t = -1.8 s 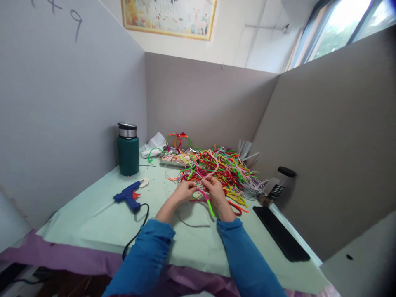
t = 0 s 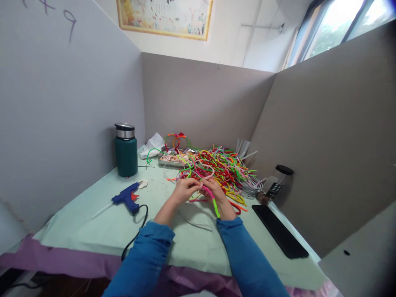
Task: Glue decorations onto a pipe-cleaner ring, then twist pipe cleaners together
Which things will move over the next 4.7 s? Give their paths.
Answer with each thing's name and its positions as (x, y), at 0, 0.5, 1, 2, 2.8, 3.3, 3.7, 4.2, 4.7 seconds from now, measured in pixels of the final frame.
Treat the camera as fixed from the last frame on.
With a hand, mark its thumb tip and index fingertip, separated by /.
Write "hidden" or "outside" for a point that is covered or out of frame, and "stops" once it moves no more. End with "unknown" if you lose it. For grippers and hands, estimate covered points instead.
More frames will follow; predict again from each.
thin headband wrapped in pink and green pipe cleaners: (208, 191) (206, 180) (197, 174) hidden (192, 176) (186, 172) (182, 169) (172, 164) (193, 174)
pale pink pipe cleaner: (212, 170) (212, 174) (208, 178) (206, 164) (209, 183) (209, 173) (207, 172) (205, 170) (215, 195)
left hand: (202, 186)/(201, 188) (196, 178)/(196, 179) (191, 173)/(191, 177) unknown
right hand: (202, 180)/(203, 182) (201, 181)/(199, 181) (198, 180)/(196, 180) (210, 174)/(204, 172) (194, 183)/(191, 180) (205, 175)/(202, 172) (222, 171)/(216, 173) (237, 174)/(233, 179) (193, 182)/(191, 181)

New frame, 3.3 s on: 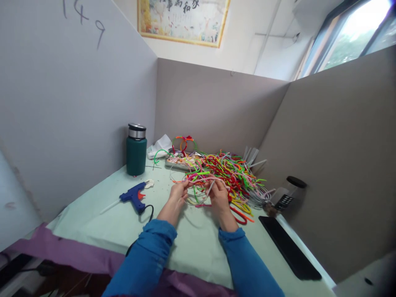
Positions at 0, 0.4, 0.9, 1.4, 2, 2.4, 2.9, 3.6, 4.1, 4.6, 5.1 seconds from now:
thin headband wrapped in pink and green pipe cleaners: (193, 176) (189, 173) (180, 166) (200, 179) (202, 181) (204, 183) (205, 184) (207, 185) (211, 184) stops
pale pink pipe cleaner: (217, 179) (214, 178) (212, 175) (221, 202) (220, 204) (220, 206) (221, 206) (206, 205) (192, 204) stops
left hand: (189, 180)/(190, 183) (186, 178)/(187, 180) (179, 173)/(179, 177) (196, 183)/(195, 185) (198, 180)/(196, 186) (198, 182)/(195, 188) (200, 185)/(200, 184) (198, 182)/(201, 183) (201, 185)/(203, 185) stops
right hand: (212, 181)/(209, 177) (230, 178)/(224, 179) (245, 182)/(240, 187) (200, 186)/(198, 186) (201, 185)/(197, 187) (200, 186)/(198, 191) (204, 184)/(200, 186) (204, 183)/(200, 187) (206, 183)/(204, 185) (207, 183)/(204, 193) (207, 183)/(203, 192)

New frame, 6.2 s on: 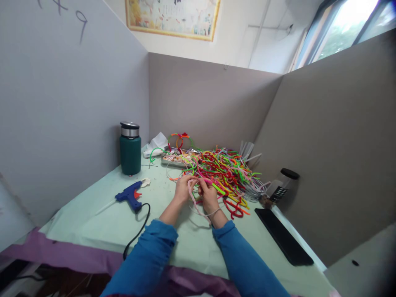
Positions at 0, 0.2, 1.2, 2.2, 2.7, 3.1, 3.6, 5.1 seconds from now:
thin headband wrapped in pink and green pipe cleaners: (207, 181) (207, 181) (205, 184) (209, 194) (209, 185) (206, 179) (201, 176) (196, 178)
pale pink pipe cleaner: (192, 198) (191, 198) (188, 169) (204, 166) (207, 171) (209, 175) (210, 183) (208, 181)
left hand: (197, 180)/(198, 181) (199, 181)/(198, 181) (197, 181)/(191, 185) (205, 188)/(198, 192) (202, 180)/(199, 181) (199, 179)/(196, 182) (196, 176)/(191, 180) (193, 179)/(190, 182)

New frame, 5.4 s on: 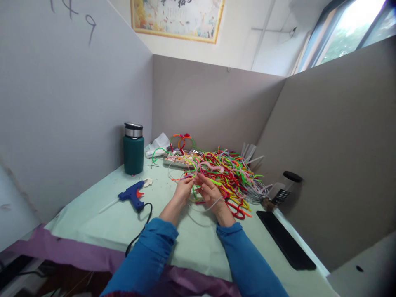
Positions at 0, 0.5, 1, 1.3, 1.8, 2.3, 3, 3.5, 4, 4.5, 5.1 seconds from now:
thin headband wrapped in pink and green pipe cleaners: (201, 177) (202, 179) (206, 184) (206, 184) (208, 182) (209, 182) (209, 183) (201, 172) (203, 176) (207, 181) (192, 170)
pale pink pipe cleaner: (212, 167) (163, 194) (167, 189) (170, 185) (190, 165) (192, 163) (175, 180) (176, 185) (183, 197) (189, 204) (183, 198)
right hand: (202, 185)/(200, 175) (201, 183)/(199, 183) (200, 183)/(198, 184) (200, 184)/(198, 186) (204, 181)/(203, 187) (205, 181)/(203, 185) (204, 182)/(203, 184) (198, 185)/(195, 182) (201, 184)/(199, 185) (202, 182)/(199, 183) (191, 195)/(189, 192)

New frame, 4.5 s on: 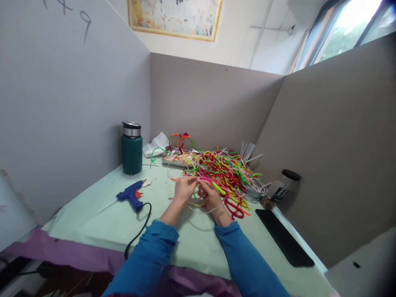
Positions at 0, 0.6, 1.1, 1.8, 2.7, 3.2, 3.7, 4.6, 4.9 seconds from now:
thin headband wrapped in pink and green pipe cleaners: (206, 180) (191, 169) (197, 173) (200, 177) (192, 174) (191, 175) (207, 192) (211, 194) (213, 192)
pale pink pipe cleaner: (189, 203) (183, 197) (190, 198) (206, 188) (210, 181) (163, 193) (174, 193) (203, 167) (202, 165)
left hand: (197, 181)/(199, 178) (184, 171)/(186, 172) (188, 174)/(189, 176) (191, 181)/(192, 186) (184, 176)/(185, 181) (182, 174)/(182, 181) (202, 188)/(197, 194) (205, 190)/(204, 193) (205, 187)/(206, 189)
right hand: (201, 182)/(199, 182) (190, 194)/(188, 191) (192, 190)/(192, 192) (205, 180)/(198, 176) (211, 180)/(208, 175) (221, 177)/(218, 173) unknown

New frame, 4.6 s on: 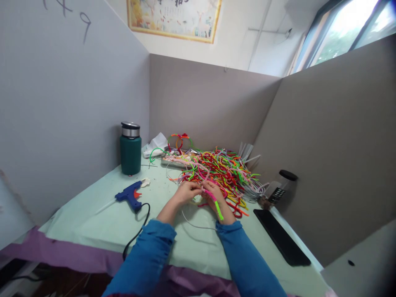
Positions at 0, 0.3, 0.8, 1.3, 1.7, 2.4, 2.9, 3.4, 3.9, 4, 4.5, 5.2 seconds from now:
thin headband wrapped in pink and green pipe cleaners: (210, 195) (211, 193) (211, 186) (204, 178) (202, 178) (203, 179) (196, 176) (192, 175) (202, 186) (207, 190) (208, 190) (212, 194)
pale pink pipe cleaner: (202, 167) (200, 165) (203, 169) (207, 178) (209, 184) (211, 185) (209, 186) (209, 182) (215, 177) (220, 178) (227, 188) (228, 173)
left hand: (204, 190)/(203, 194) (204, 187)/(204, 190) (201, 182)/(202, 182) (199, 178)/(197, 183) (196, 178)/(196, 181) (193, 180)/(196, 179) (186, 178)/(188, 180) (184, 178)/(185, 180) (193, 183)/(193, 186) (200, 187)/(199, 191) (206, 189)/(197, 195) (208, 187)/(203, 195)
right hand: (203, 183)/(203, 184) (203, 184)/(204, 184) (202, 183)/(203, 187) (201, 182)/(202, 186) (199, 183)/(199, 190) (199, 183)/(198, 181) (200, 183)/(197, 182) (205, 180)/(202, 179) (216, 177)/(214, 179) (221, 176)/(219, 180) (206, 181)/(202, 184) (203, 182)/(205, 185)

